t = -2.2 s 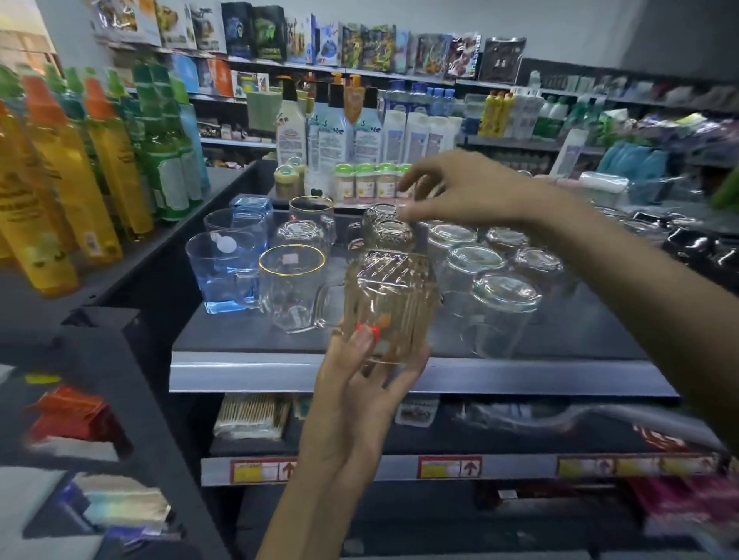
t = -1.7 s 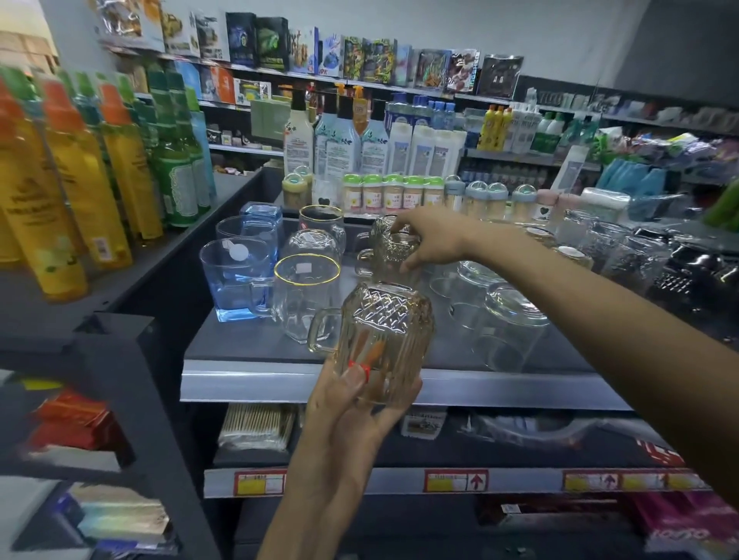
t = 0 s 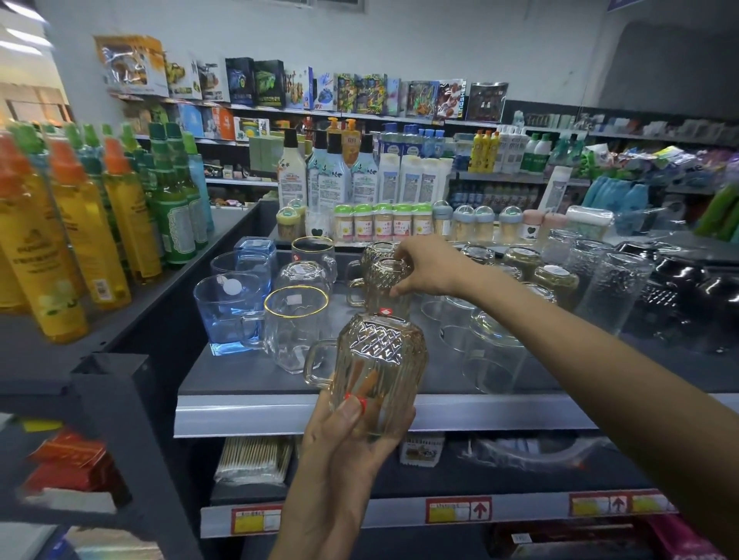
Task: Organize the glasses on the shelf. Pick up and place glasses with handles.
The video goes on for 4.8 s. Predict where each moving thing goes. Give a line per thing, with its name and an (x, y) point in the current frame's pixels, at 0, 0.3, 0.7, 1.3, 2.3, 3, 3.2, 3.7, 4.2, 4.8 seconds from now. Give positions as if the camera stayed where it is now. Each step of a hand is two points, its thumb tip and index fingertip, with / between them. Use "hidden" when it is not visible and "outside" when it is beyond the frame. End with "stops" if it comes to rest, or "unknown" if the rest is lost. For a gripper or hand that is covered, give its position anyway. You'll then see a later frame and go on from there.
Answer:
amber textured glass mug: (378, 373) (376, 377) (388, 369) (438, 326) (401, 318) (397, 314) (397, 314) (401, 315) (403, 316) (407, 304)
amber textured glass mug: (388, 289) (387, 287) (389, 281) (390, 272) stops
left hand: (377, 415)/(372, 360) (383, 417)/(375, 363) (407, 408)/(384, 355) (466, 363)/(416, 323) (403, 344)/(380, 301) (409, 326)/(375, 284) (412, 327)/(373, 282) (413, 323)/(374, 281) (408, 331)/(408, 283) (306, 344)/(273, 288)
right hand: (387, 295)/(399, 257) (388, 293)/(402, 266) (393, 288)/(415, 272) (473, 326)/(453, 280) (401, 332)/(398, 275) (412, 323)/(411, 279) (424, 300)/(413, 255) (434, 281)/(395, 265) (430, 290)/(404, 280) (345, 332)/(328, 279)

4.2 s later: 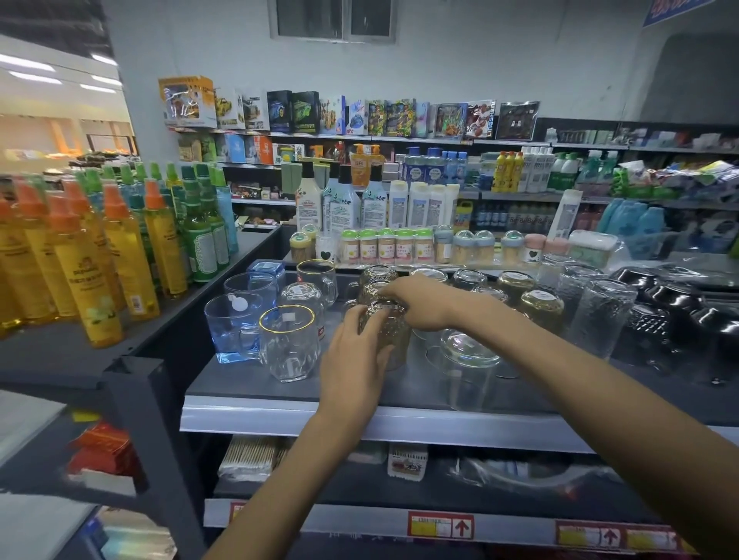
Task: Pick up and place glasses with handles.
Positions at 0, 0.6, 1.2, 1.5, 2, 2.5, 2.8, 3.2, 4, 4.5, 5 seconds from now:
clear gold-rimmed glass mug: (289, 342) (289, 342) (295, 336) (347, 321) (359, 333) (353, 334) (353, 335) (359, 333) (364, 336) stops
clear gold-rimmed glass mug: (315, 278) (315, 278) (315, 278) (315, 278) (318, 275) (320, 280) (320, 283) (322, 274) (313, 224) (316, 226) (319, 244)
left hand: (387, 348)/(386, 305) (288, 355)/(263, 307) (273, 358)/(268, 337) (291, 281)/(291, 264) (299, 284)/(331, 252) (316, 290)/(342, 280) (321, 295)/(340, 286) (319, 288)/(336, 263) (316, 210)/(316, 203) (317, 212)/(310, 206) (331, 245)/(331, 222)
right hand: (409, 311)/(390, 301) (323, 346)/(312, 300) (274, 375)/(303, 323) (308, 343)/(345, 308) (320, 348)/(378, 313) (310, 345)/(368, 313) (311, 348)/(370, 308) (312, 347)/(375, 307) (317, 349)/(376, 315) (319, 350)/(379, 318) (324, 348)/(383, 319)

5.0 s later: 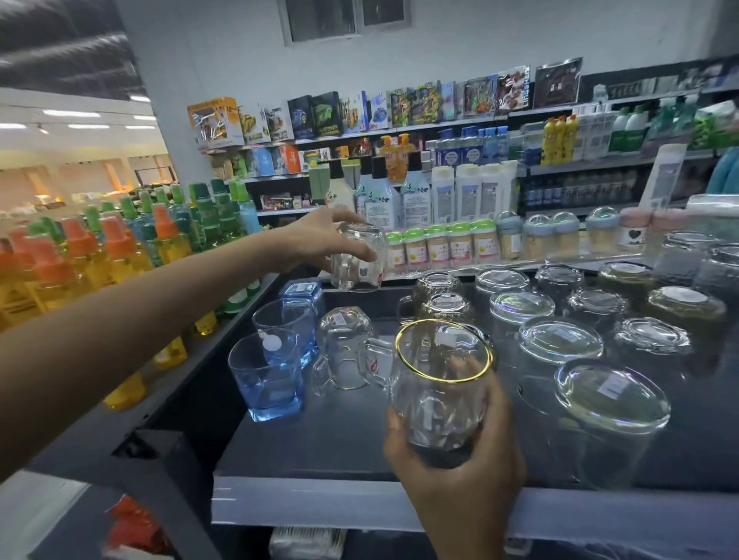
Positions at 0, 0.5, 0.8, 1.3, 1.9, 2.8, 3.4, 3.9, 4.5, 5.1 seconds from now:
clear gold-rimmed glass mug: (359, 256) (357, 277) (367, 283) (370, 295) (373, 299) (371, 300) (366, 298) (369, 290) stops
clear glass mug: (346, 346) (346, 346) (346, 346) (346, 346) (346, 346) (346, 346) (346, 346) (350, 347) (362, 336) (358, 337)
left hand: (375, 257)/(370, 227) (340, 291)/(375, 254) (345, 300)/(387, 265) (347, 301)/(391, 278) (356, 296)/(380, 268) (367, 303)/(377, 275) (365, 280)/(354, 270) (360, 342)/(357, 307) (349, 334)/(365, 291) (353, 335)/(364, 293)
right hand: (386, 415)/(463, 359) (387, 414)/(466, 360) (384, 415)/(461, 360) (380, 415)/(459, 361) (380, 413)/(458, 363) (379, 415)/(453, 366) (385, 414)/(457, 366) (389, 411)/(458, 366) (387, 412)/(454, 375) (387, 412)/(460, 368)

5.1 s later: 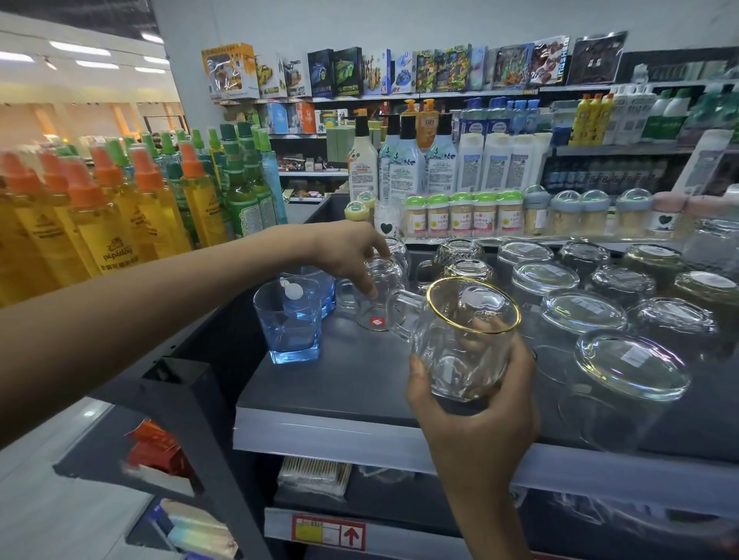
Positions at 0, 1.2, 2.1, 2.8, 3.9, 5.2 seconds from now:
clear gold-rimmed glass mug: (464, 338) (425, 341) (378, 357) (380, 348) (382, 348) (381, 328)
clear glass mug: (380, 293) (371, 290) (371, 290) (371, 290) (371, 281) (377, 275)
left hand: (375, 291)/(387, 252) (291, 343)/(297, 303) (368, 384)/(353, 319) (343, 348)/(356, 330) (393, 379)/(385, 322) (393, 341)/(374, 294)
right hand: (415, 359)/(486, 327) (388, 378)/(455, 312) (339, 332)/(408, 327) (352, 362)/(394, 284) (371, 295)/(380, 260) (391, 318)/(389, 284)

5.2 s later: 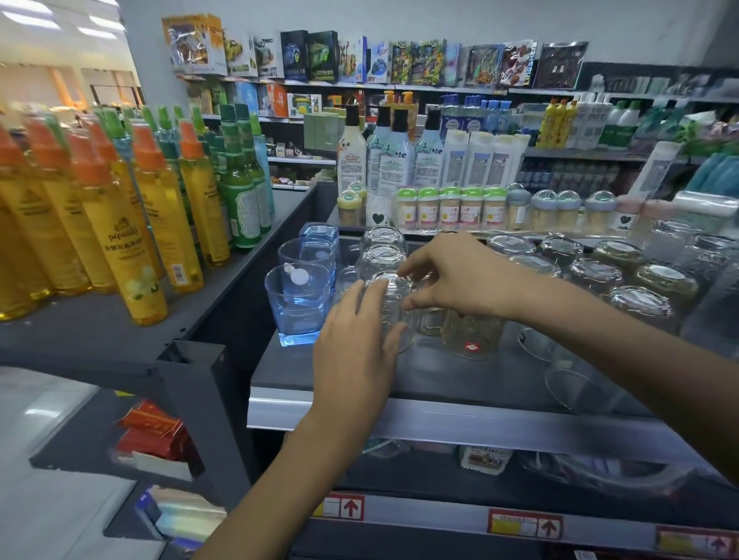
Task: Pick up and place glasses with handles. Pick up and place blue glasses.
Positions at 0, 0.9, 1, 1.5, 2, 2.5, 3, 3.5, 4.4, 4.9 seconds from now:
left hand: (401, 323)/(383, 279) (396, 326)/(352, 281) (399, 327)/(355, 286) (374, 371)/(362, 375) (368, 384)/(360, 377) (365, 381)/(360, 376) (365, 381)/(361, 374) (366, 380)/(360, 373) (364, 383)/(362, 375) (361, 385)/(363, 376)
right hand: (399, 302)/(395, 270) (416, 261)/(399, 242) (418, 262)/(390, 243) (389, 329)/(387, 273) (392, 327)/(394, 288) (363, 263)/(379, 270) (386, 252)/(400, 286) (385, 306)/(388, 267) (390, 317)/(399, 275) (390, 325)/(391, 282)

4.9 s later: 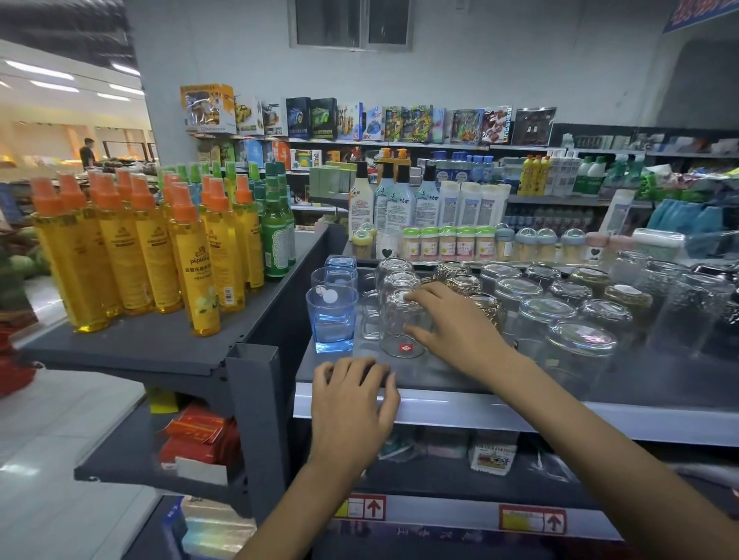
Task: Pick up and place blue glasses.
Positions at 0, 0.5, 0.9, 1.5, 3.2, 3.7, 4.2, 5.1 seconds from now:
blue glass tumbler: (333, 319) (334, 315) (338, 315) (336, 304) (410, 313) (414, 311) (418, 309) (423, 313)
blue glass tumbler: (334, 277) (334, 277) (334, 277) hidden (307, 255) (314, 271) (327, 292) (336, 295)
left hand: (388, 378)/(387, 374) (350, 320)/(306, 276) (359, 324)/(327, 300) (350, 290)/(324, 311) (315, 258)/(298, 248) (325, 264)/(300, 260) (354, 282)/(321, 273) (355, 254)/(323, 263)
right hand: (408, 331)/(408, 298) (370, 343)/(368, 302) (340, 360)/(345, 320) (315, 335)/(351, 288) (376, 321)/(437, 295) unknown

